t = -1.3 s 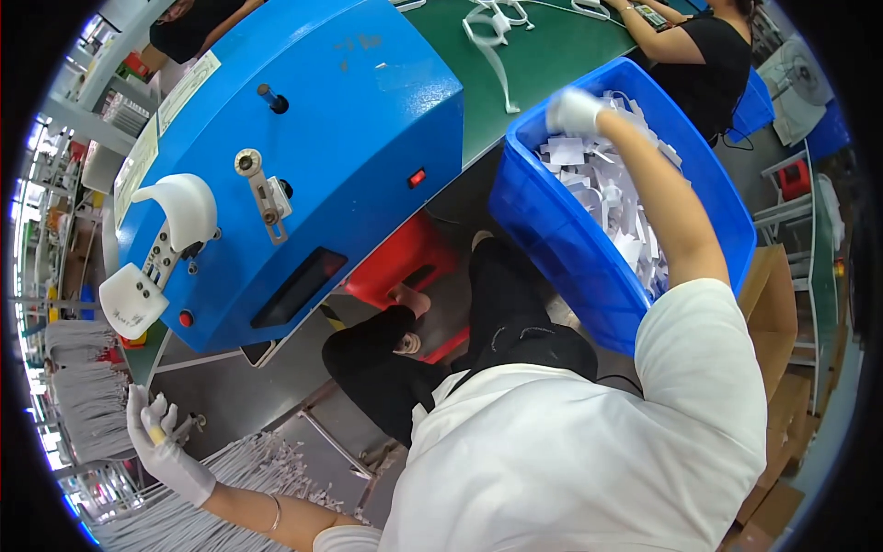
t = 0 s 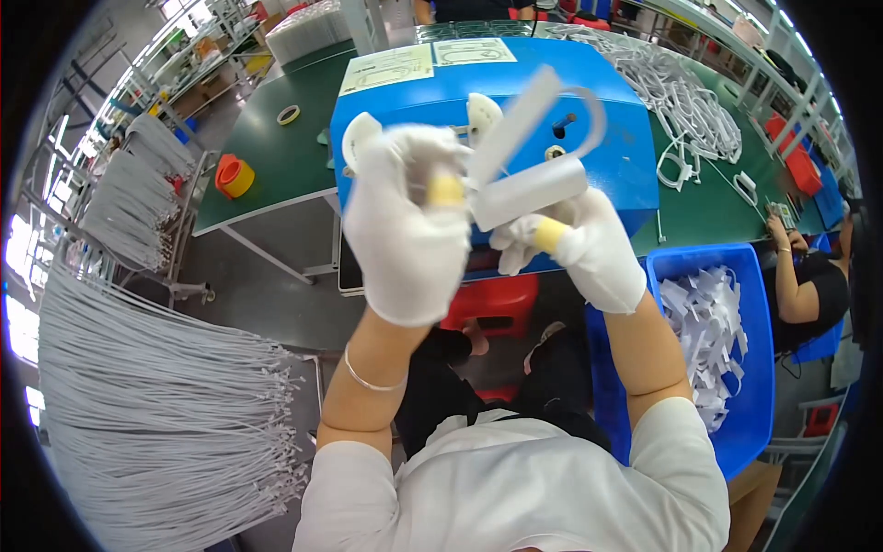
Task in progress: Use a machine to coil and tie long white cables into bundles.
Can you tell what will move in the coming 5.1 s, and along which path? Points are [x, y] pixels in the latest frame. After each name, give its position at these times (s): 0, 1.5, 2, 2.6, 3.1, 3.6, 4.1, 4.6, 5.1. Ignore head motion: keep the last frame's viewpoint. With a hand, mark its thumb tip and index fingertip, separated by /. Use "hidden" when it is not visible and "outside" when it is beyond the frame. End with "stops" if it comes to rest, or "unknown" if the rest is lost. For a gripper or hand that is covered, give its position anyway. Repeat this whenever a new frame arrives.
white cardboard cable sleeve: [531, 152] [425, 151] [428, 143] stops
long white cable: hidden hidden [236, 344] [411, 367] [468, 359] [462, 301] [449, 288] [604, 152] [597, 134]
left hand: [448, 159]/[441, 152] [358, 200]/[346, 175] [243, 338]/[241, 336] [509, 313]/[517, 306] [480, 339]/[496, 340] [474, 324]/[484, 318] [343, 139]/[341, 126] [338, 139]/[350, 131] [352, 178]/[357, 148]
right hand: [525, 218]/[511, 205] [482, 82]/[474, 64] [463, 361]/[453, 355] [506, 332]/[498, 303] [591, 233]/[539, 233] [451, 312]/[452, 332] [477, 298]/[465, 336] [643, 152]/[633, 171] [623, 132]/[617, 152]

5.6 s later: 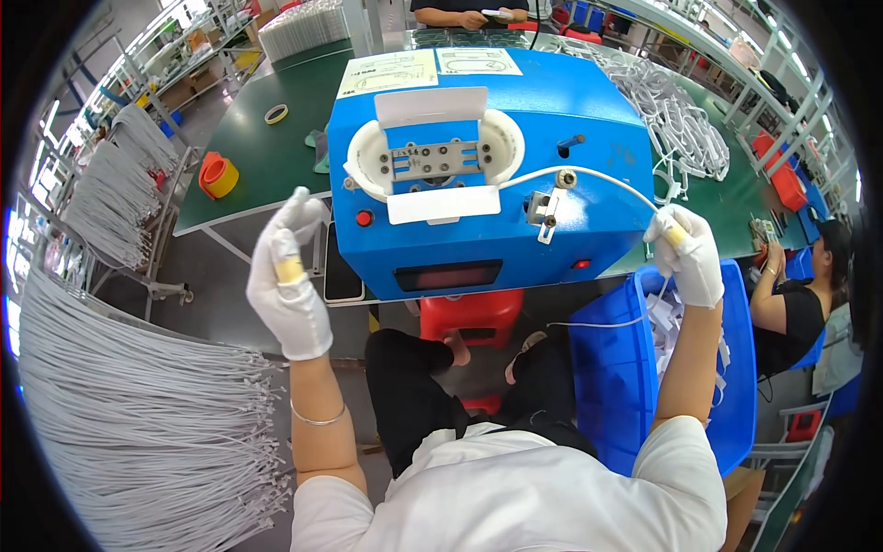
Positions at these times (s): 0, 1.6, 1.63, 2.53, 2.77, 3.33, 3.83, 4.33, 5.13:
white cardboard cable sleeve: [437, 157] [445, 160] [445, 160] [448, 160] [447, 156] [671, 178] [650, 182] hidden hidden
long white cable: [628, 188] [437, 134] [436, 135] [436, 134] [436, 132] [667, 186] [648, 185] hidden hidden
white cardboard cable sleeve: hidden hidden hidden hidden hidden hidden [656, 304] [576, 198] [425, 158]
left hand: [277, 226]/[295, 196] [402, 123]/[401, 113] [402, 122]/[401, 114] [402, 119]/[403, 109] [405, 121]/[387, 126] [206, 186]/[227, 155] [254, 190]/[264, 168] [518, 173]/[529, 132] [354, 162]/[345, 156]
right hand: [662, 210]/[655, 236] [440, 96]/[440, 98] [439, 89]/[439, 96] [442, 111]/[436, 102] [425, 108]/[438, 109] [685, 100]/[680, 103] [664, 306]/[671, 308] [604, 166]/[601, 143] [518, 131]/[510, 119]

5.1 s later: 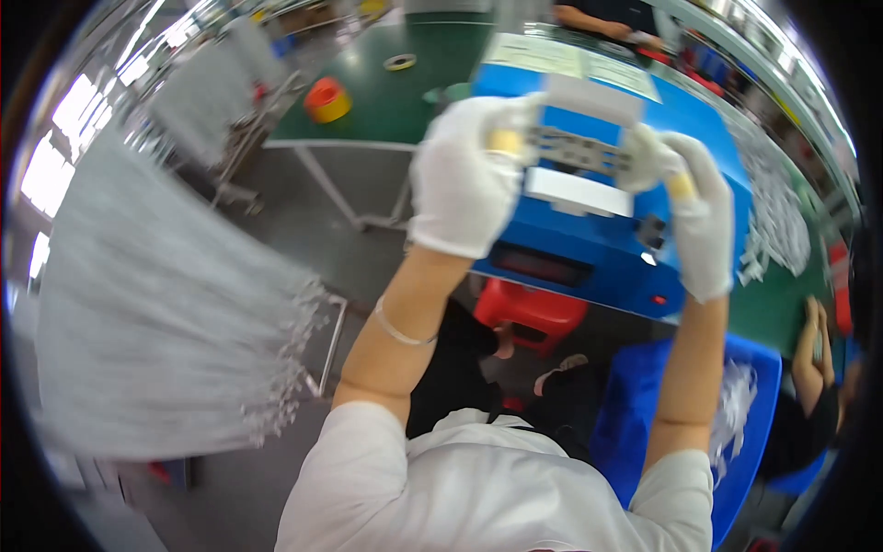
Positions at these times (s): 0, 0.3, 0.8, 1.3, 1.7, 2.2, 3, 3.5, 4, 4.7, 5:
long white cable: hidden [359, 226] [357, 261] [529, 341] [532, 366] [682, 332] [736, 268] [657, 162] [585, 128] stops
left hand: [518, 123]/[510, 114] [368, 213]/[359, 202] [389, 281]/[388, 277] [514, 254]/[518, 245] [511, 104]/[514, 91] [443, 278]/[430, 277] [519, 414]/[531, 414] [622, 99]/[640, 105] [534, 90]/[542, 91] [564, 98]/[562, 80] [559, 110]/[555, 97]
right hand: [666, 156]/[659, 143] [720, 268]/[714, 244] [517, 378]/[508, 362] [545, 307]/[529, 318] [559, 314]/[539, 328] [752, 231]/[738, 236] [751, 272]/[737, 282] [699, 112]/[700, 105] [640, 120]/[624, 97] [604, 106]/[602, 103] [607, 110]/[605, 106]

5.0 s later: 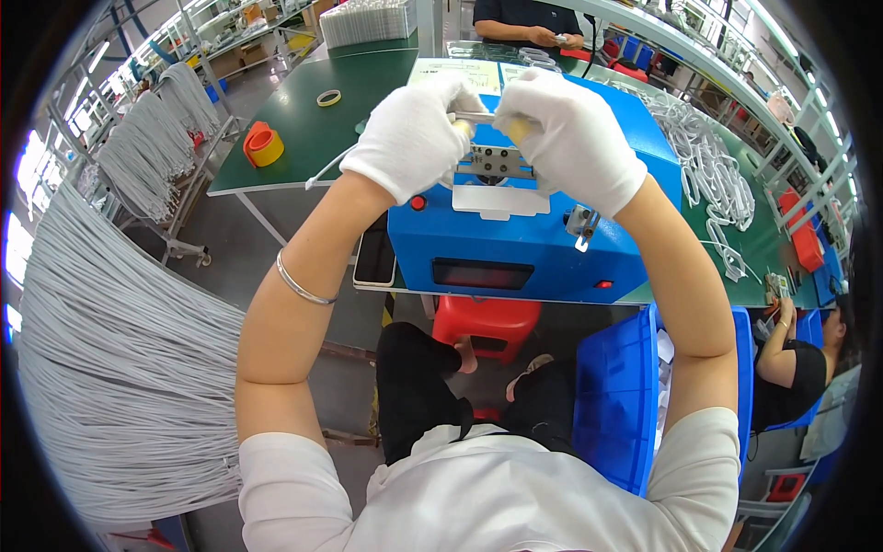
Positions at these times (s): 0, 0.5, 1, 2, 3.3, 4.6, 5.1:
white cardboard cable sleeve: [498, 166] [511, 176] [690, 223] [690, 223] hidden hidden hidden
long white cable: [491, 144] [504, 168] [693, 228] [693, 228] hidden hidden hidden
white cardboard cable sleeve: hidden hidden hidden [625, 305] [504, 155] stops
long white cable: hidden hidden hidden hidden hidden [466, 345] [503, 313]
left hand: [465, 126]/[460, 115] [400, 78]/[409, 90] [305, 148]/[310, 135] [611, 217]/[613, 181] [436, 188]/[417, 158] [507, 344]/[515, 331] [408, 126]/[409, 114]
right hand: [508, 117]/[507, 113] [533, 103]/[540, 103] [694, 298]/[695, 298] [662, 322]/[664, 315] [611, 196]/[607, 172] [500, 324]/[489, 322] [499, 315]/[490, 321]

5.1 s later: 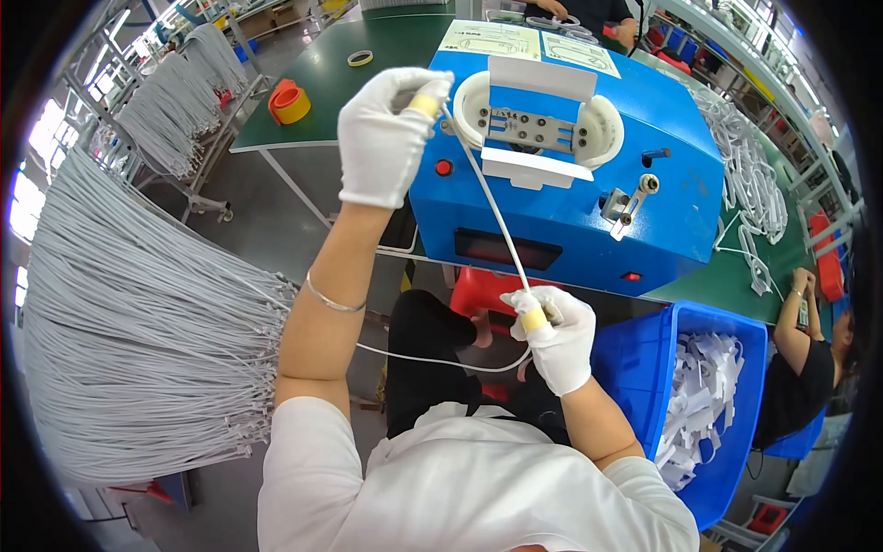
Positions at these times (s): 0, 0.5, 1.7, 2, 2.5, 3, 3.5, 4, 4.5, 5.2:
white cardboard cable sleeve: [538, 124] [538, 124] [538, 124] [538, 124] [535, 128] [539, 130] [536, 132] [563, 140] [729, 242] [729, 242]
long white cable: [524, 297] [662, 329] [612, 144] [535, 110] [529, 110] [532, 109] [527, 109] [533, 137] [711, 235] [711, 235]
left hand: [437, 86]/[439, 74] [419, 247]/[410, 238] [549, 98]/[567, 98] [550, 56]/[570, 70] [480, 72]/[480, 67] [503, 82]/[501, 73] [501, 87]/[502, 74] [426, 27]/[439, 38] unknown
right hand: [519, 297]/[510, 302] [730, 198]/[718, 203] [676, 125]/[678, 127] [601, 36]/[599, 26] [584, 118]/[570, 100] [548, 52]/[546, 69] [555, 87]/[552, 80] [581, 68]/[589, 75] [715, 322]/[711, 312] [686, 388]/[686, 375]

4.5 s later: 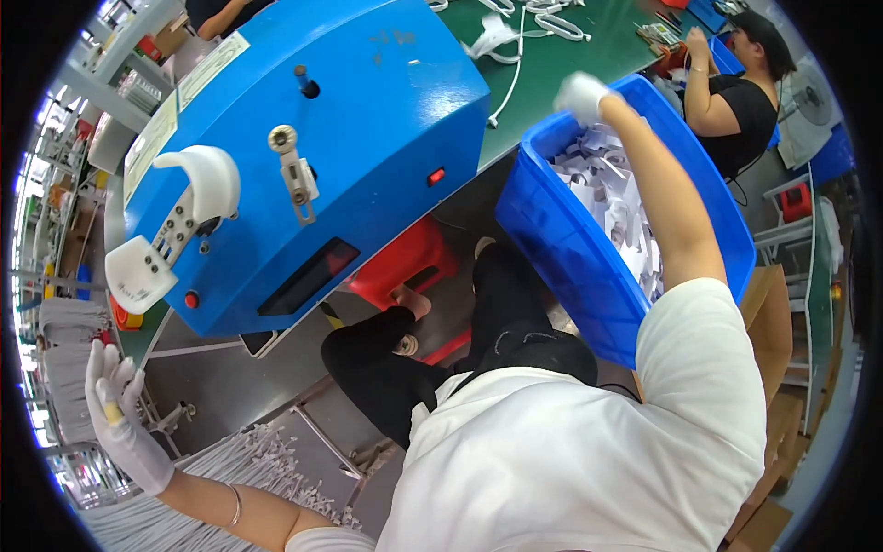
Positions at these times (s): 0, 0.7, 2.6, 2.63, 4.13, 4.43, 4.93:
white cardboard cable sleeve: hidden [611, 179] [172, 229] stops
long white cable: hidden hidden [201, 473] [204, 469] [450, 306] [477, 172] [533, 146]
right hand: [585, 114]/[573, 109] [614, 190]/[604, 178] [372, 291]/[359, 285] [371, 310]/[360, 303] [427, 186]/[437, 214] [395, 28]/[396, 48] [456, 34]/[450, 55]

